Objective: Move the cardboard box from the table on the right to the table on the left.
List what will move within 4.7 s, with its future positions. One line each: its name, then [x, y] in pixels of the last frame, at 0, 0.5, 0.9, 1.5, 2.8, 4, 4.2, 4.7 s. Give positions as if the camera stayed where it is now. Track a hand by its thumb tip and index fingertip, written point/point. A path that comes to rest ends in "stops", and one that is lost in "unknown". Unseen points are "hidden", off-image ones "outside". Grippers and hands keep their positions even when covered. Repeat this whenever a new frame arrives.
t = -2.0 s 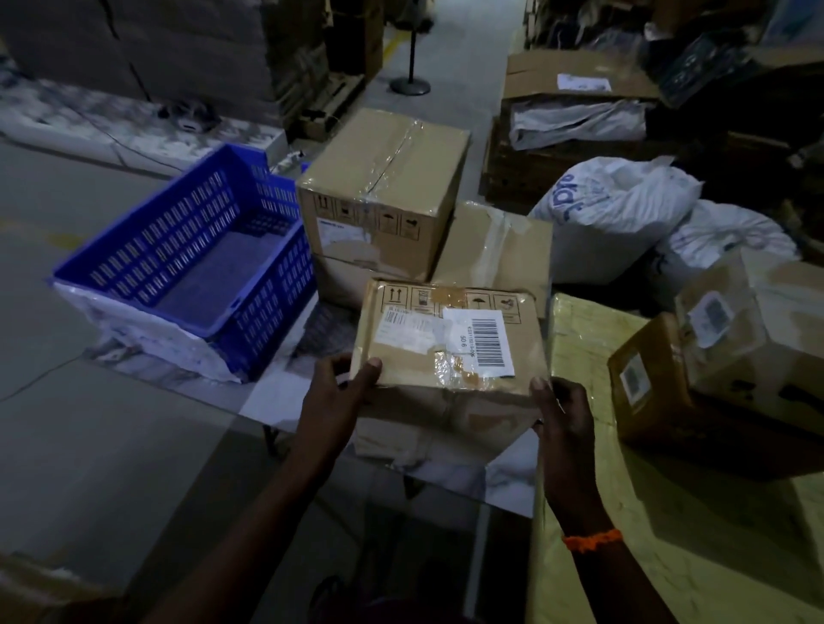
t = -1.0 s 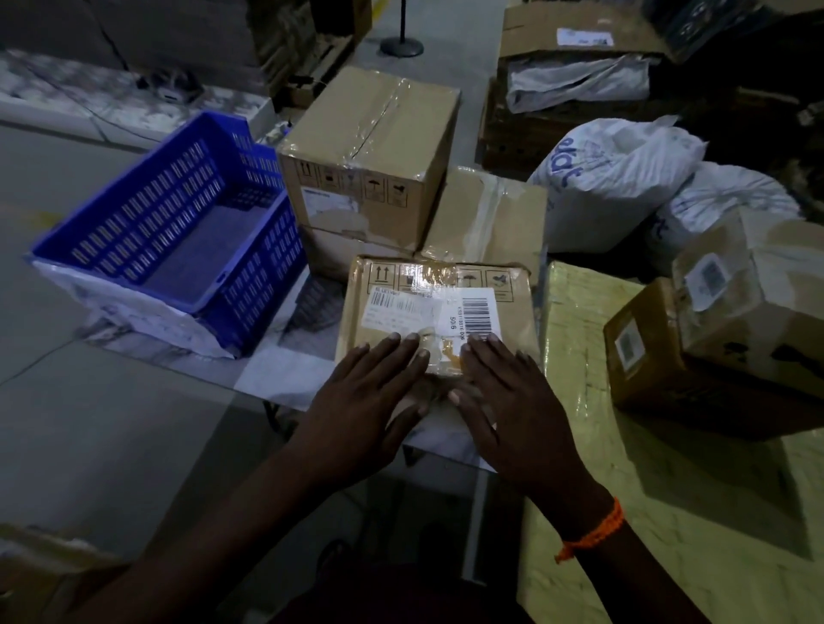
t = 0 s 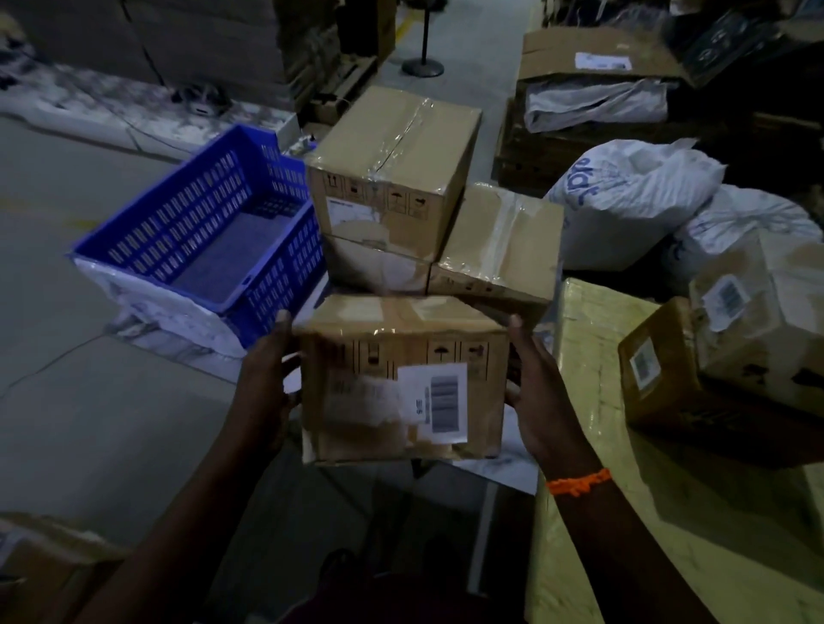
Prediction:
cardboard box with orange-brown tape: [404, 380] [398, 406] [399, 407] [433, 335] [439, 325] [412, 392] [411, 384] [414, 391]
left hand: [288, 320]/[305, 320] [338, 442]/[325, 431] [352, 368]/[345, 357] [333, 301]/[344, 294] [417, 366]/[415, 321] [354, 390]/[335, 351] [357, 378]/[346, 348] [363, 382]/[353, 352]
right hand: [513, 321]/[492, 322] [468, 444]/[473, 429] [451, 374]/[455, 360] [524, 333]/[513, 326] [457, 358]/[470, 325] [481, 397]/[499, 350] [466, 385]/[487, 336] [464, 396]/[476, 367]

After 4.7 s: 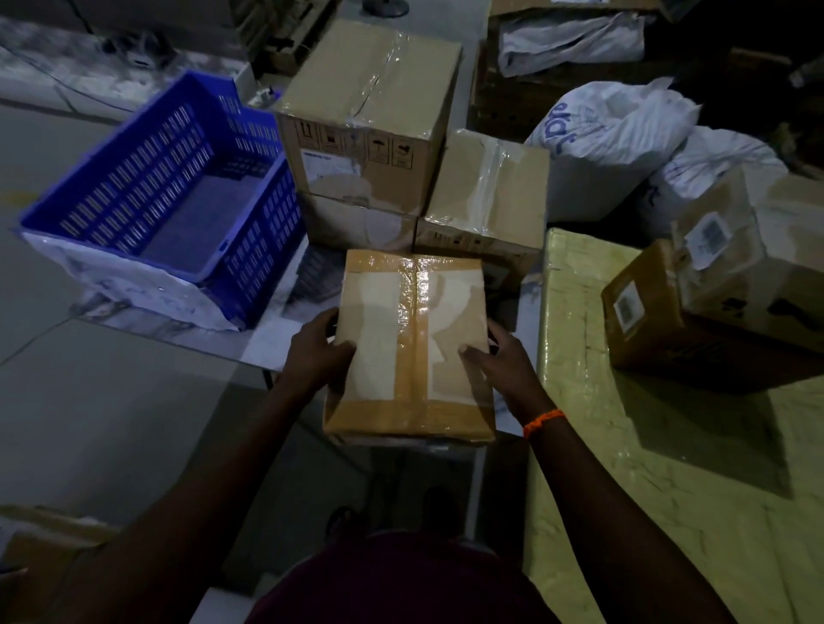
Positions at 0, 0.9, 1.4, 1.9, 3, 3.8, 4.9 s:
cardboard box with orange-brown tape: [412, 347] [517, 296] [536, 133] [512, 133] [510, 143] stops
torn tan PICO cardboard box: [753, 253] [753, 253] [753, 253] [753, 253] outside [771, 272] [378, 361]
left hand: [360, 342]/[346, 314] [429, 342]/[416, 258] [471, 176]/[458, 95] [445, 170]/[437, 109] [779, 242]/[768, 232] [732, 306]/[702, 291] [312, 409]/[313, 413]
right hand: [462, 349]/[472, 320] [583, 408]/[602, 366] [599, 168]/[606, 144] [563, 166]/[583, 137] outside outside [466, 347]/[477, 332]

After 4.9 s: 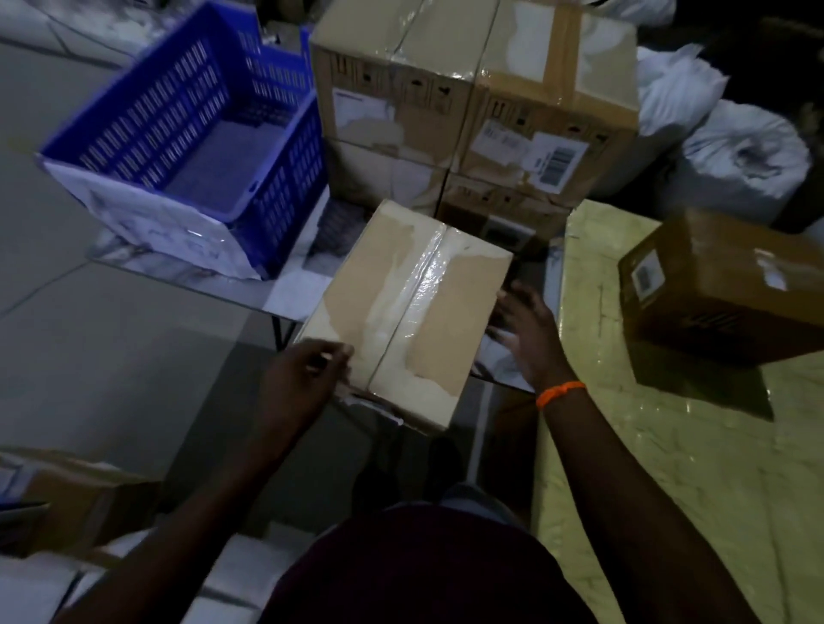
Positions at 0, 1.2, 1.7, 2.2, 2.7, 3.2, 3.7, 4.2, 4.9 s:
torn tan PICO cardboard box: [406, 313] [432, 322] [460, 247] [478, 276] [475, 279] [465, 311] [440, 335] [442, 337] [442, 318]
left hand: [350, 349]/[349, 354] [380, 278]/[375, 264] [376, 194]/[369, 217] [374, 259]/[391, 271] [407, 212]/[417, 208] [392, 294]/[376, 243] [377, 406]/[361, 332] [373, 358]/[364, 329] [380, 249]/[357, 243]
right hand: [497, 300]/[505, 288] [494, 285]/[491, 265] [566, 231]/[553, 220] [604, 299]/[569, 293] [564, 226]/[553, 222] [601, 242]/[559, 252] [525, 368]/[528, 333] [516, 352]/[518, 336] [525, 249]/[527, 242]

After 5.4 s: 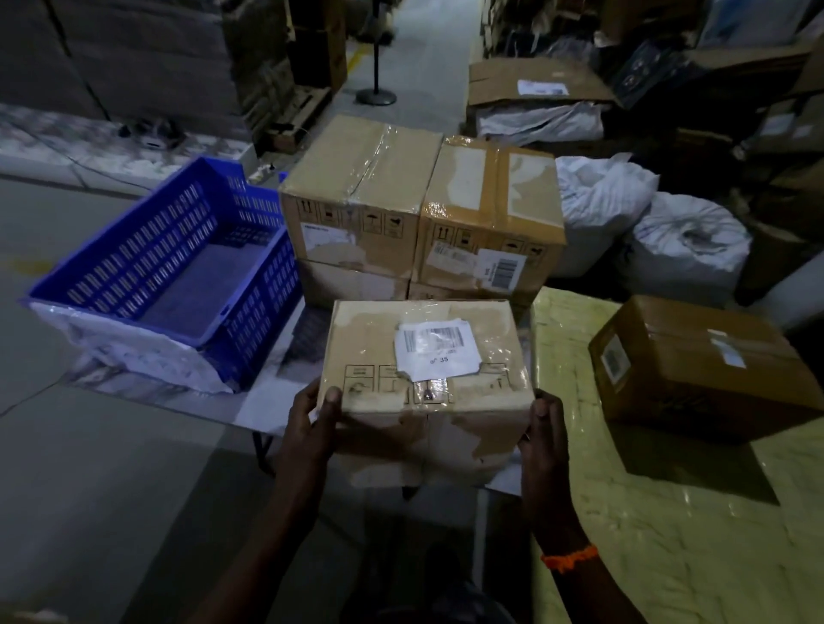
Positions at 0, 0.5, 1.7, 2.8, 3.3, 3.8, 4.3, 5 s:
torn tan PICO cardboard box: [417, 412] [429, 397] [553, 397] [481, 394] [447, 407] [439, 421] [440, 424] [465, 352]

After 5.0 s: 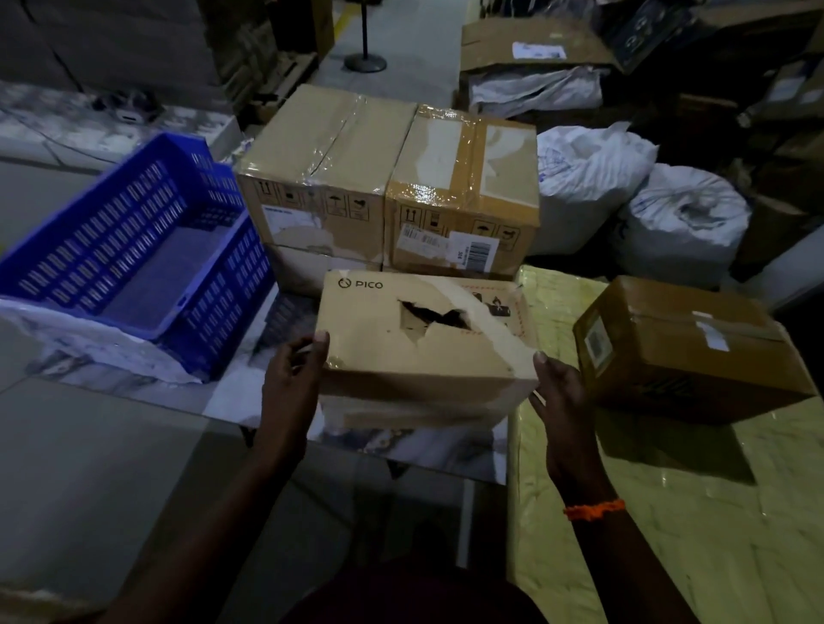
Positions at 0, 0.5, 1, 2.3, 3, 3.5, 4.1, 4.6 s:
torn tan PICO cardboard box: [425, 345] [428, 364] [426, 365] [393, 357] [325, 372] [320, 384] [343, 354] [356, 356]
left hand: [322, 330]/[322, 334] [329, 379]/[314, 365] [414, 390]/[414, 355] [295, 348]/[284, 330] [195, 345]/[221, 341] [341, 389]/[334, 352] [378, 385]/[346, 327] [273, 391]/[253, 352]
right hand: [540, 352]/[533, 357] [514, 395]/[531, 382] [511, 397]/[535, 377] [458, 411]/[486, 345] [330, 426]/[327, 349] [408, 389]/[418, 355] [463, 387]/[467, 369] [452, 343]/[449, 320]

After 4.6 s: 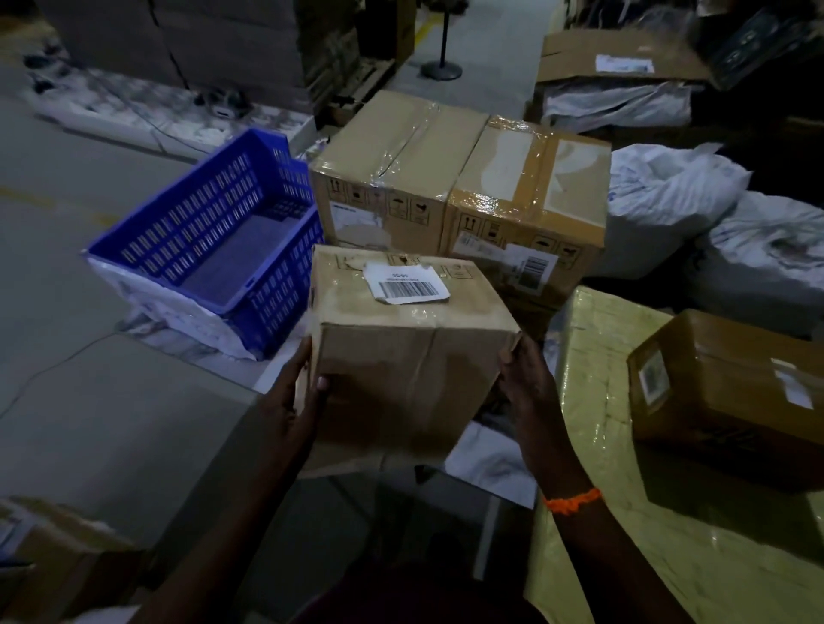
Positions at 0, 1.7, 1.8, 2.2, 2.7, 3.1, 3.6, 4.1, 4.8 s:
torn tan PICO cardboard box: [402, 354] [195, 168] [193, 148] [269, 121] [313, 145] [305, 175] [285, 161] [285, 161] hidden
left hand: [321, 376]/[306, 337] outside/[20, 85] outside/[20, 57] [105, 25]/[116, 29] [180, 60]/[194, 65] [205, 111]/[212, 108] [244, 188]/[254, 173] [419, 400]/[429, 375] [683, 368]/[678, 343]
right hand: [496, 355]/[496, 331] [195, 150]/[239, 119] [185, 118]/[228, 90] [237, 81]/[270, 74] [266, 98]/[298, 104] [262, 125]/[280, 119] [271, 222]/[304, 207] [449, 417]/[488, 407] [685, 401]/[719, 385]

